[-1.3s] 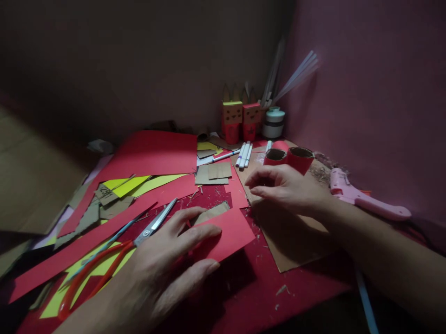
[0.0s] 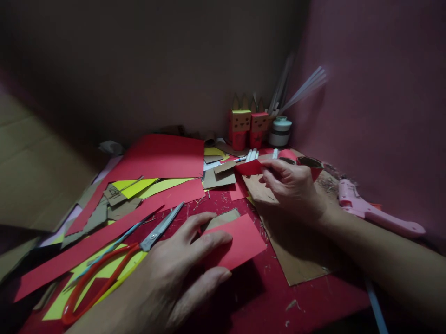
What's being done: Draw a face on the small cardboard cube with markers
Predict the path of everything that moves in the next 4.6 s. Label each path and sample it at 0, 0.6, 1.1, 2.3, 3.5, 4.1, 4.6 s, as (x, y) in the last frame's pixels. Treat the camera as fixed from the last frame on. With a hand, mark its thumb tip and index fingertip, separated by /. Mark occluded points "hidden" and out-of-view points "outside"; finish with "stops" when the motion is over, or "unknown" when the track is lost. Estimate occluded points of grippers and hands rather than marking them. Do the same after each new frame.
small cardboard cube: (224, 221) (225, 221) (225, 221) (225, 226) (226, 226) (225, 227) (228, 237)
red paper square: (236, 242) (237, 242) (236, 244) (234, 250) (233, 245) (229, 250) (232, 251)
short red paper scrap: (249, 169) (241, 181) stops
medium red paper strip: (176, 196) (176, 196) (176, 196) (176, 196) (191, 204) (197, 212) (208, 227)
left hand: (220, 267)/(232, 243) (221, 265)/(230, 242) (223, 264)/(232, 241) (231, 282)/(232, 241) (171, 219)/(176, 202) (193, 218)/(194, 207) (206, 226)/(205, 221)
right hand: (263, 169)/(253, 167) (260, 191)/(253, 194) (250, 204)/(258, 212) (247, 252)/(235, 225) (240, 266)/(234, 215) (241, 268)/(236, 232) (244, 269)/(224, 207)

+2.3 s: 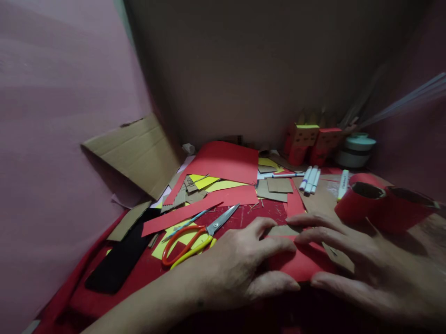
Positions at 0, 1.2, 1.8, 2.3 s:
small cardboard cube: (287, 234) (291, 234) (289, 235) (297, 245)
medium red paper strip: (231, 196) (250, 205) (256, 213) (266, 230)
left hand: (296, 289)/(296, 251) (243, 212)/(241, 199) (260, 217)/(255, 208) (273, 228)/(267, 224)
right hand: (310, 269)/(296, 237) (306, 278)/(301, 226) (306, 281)/(301, 243) (312, 283)/(294, 215)

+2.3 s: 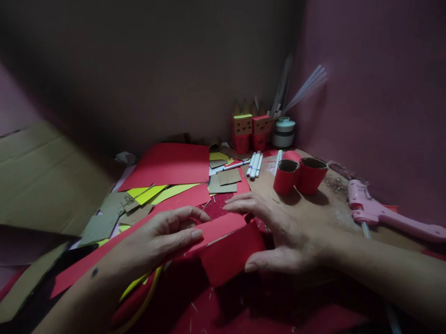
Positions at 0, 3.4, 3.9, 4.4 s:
small cardboard cube: (230, 241) (241, 243) stops
red paper square: (233, 255) (273, 235) stops
medium red paper strip: (213, 231) (192, 218) stops
pink hot glue gun: (376, 211) hidden hidden (333, 327)
left hand: (210, 231)/(210, 226) (248, 274)/(231, 228) (247, 273)/(231, 233) (247, 275)/(231, 232)

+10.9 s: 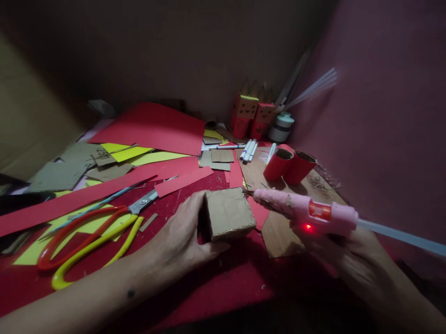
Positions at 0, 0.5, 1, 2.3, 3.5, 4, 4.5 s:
pink hot glue gun: (309, 212) (301, 204) (296, 203) (285, 203) (271, 202) (274, 203) (280, 202)
right hand: (285, 223)/(268, 189) (280, 220)/(263, 188) (278, 224)/(263, 189) (268, 225)/(252, 186) (253, 228)/(235, 201) (259, 226)/(243, 203) (263, 220)/(245, 188)

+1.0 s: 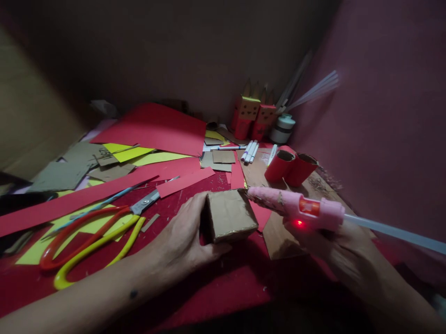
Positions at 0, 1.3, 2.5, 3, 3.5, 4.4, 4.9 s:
pink hot glue gun: (300, 206) (289, 206) (274, 205) (278, 205) (284, 205) stops
right hand: (281, 227)/(265, 191) (271, 227)/(255, 188) (257, 231)/(238, 203) (262, 229)/(245, 205) (267, 223)/(248, 191) (265, 228)/(248, 193) (264, 232)/(247, 195)

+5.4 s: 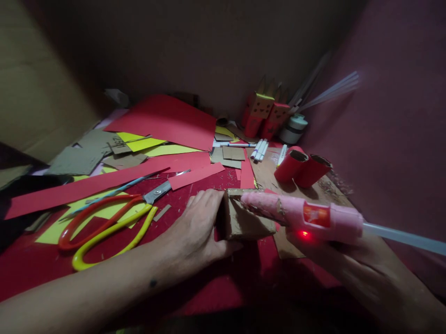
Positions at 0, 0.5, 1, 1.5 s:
pink hot glue gun: (307, 213) (304, 212) (316, 229) (309, 220)
right hand: (288, 243)/(264, 202) (285, 240)/(262, 202) (299, 263)/(270, 212) (291, 251)/(265, 199)

